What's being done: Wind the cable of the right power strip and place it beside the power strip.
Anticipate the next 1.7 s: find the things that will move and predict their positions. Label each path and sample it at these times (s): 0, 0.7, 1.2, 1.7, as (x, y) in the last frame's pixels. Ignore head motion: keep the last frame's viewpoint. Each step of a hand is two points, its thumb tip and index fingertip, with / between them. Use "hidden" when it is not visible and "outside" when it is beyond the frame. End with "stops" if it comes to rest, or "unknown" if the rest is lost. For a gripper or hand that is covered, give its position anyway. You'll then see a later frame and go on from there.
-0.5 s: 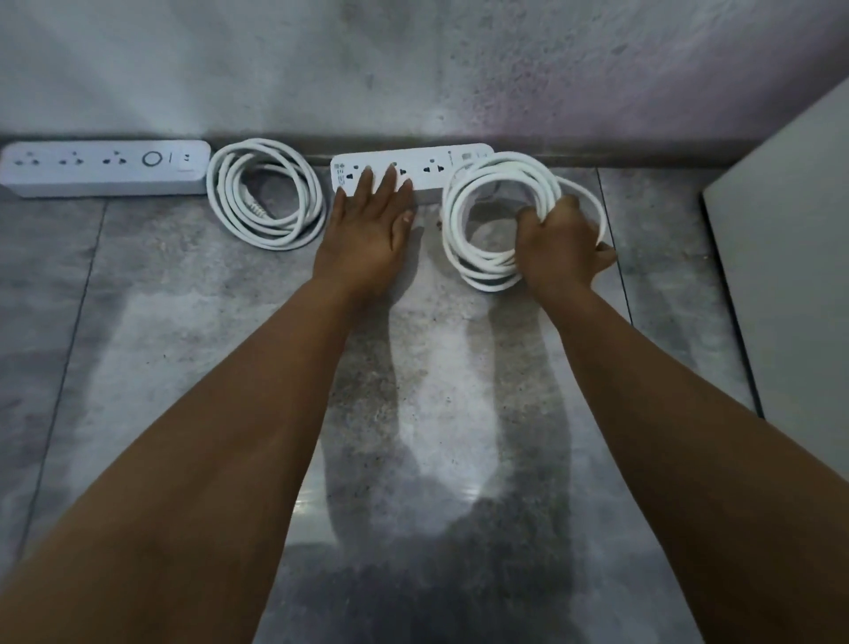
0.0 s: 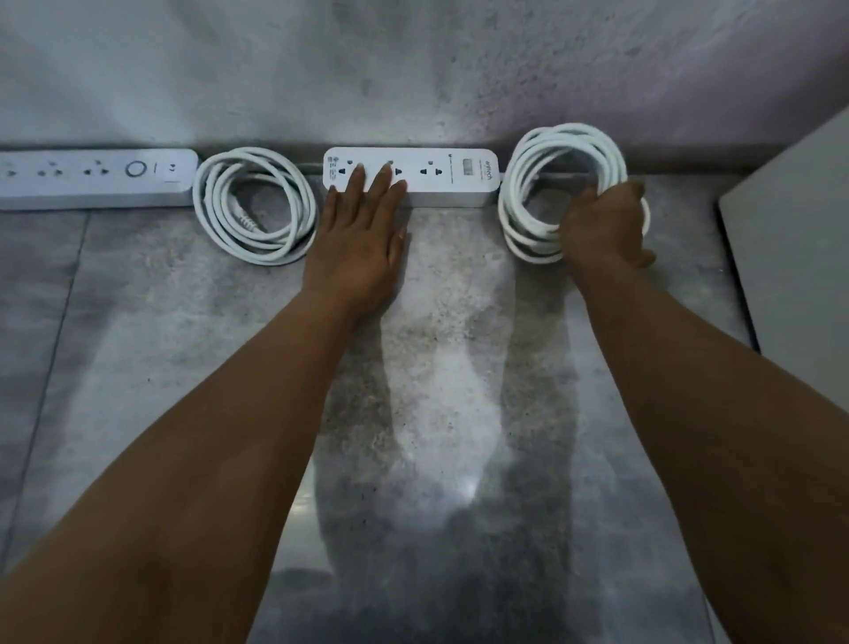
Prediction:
right hand: (598, 186)/(621, 190) (579, 192)/(619, 165) (502, 223)/(553, 167) (515, 212)/(561, 149)

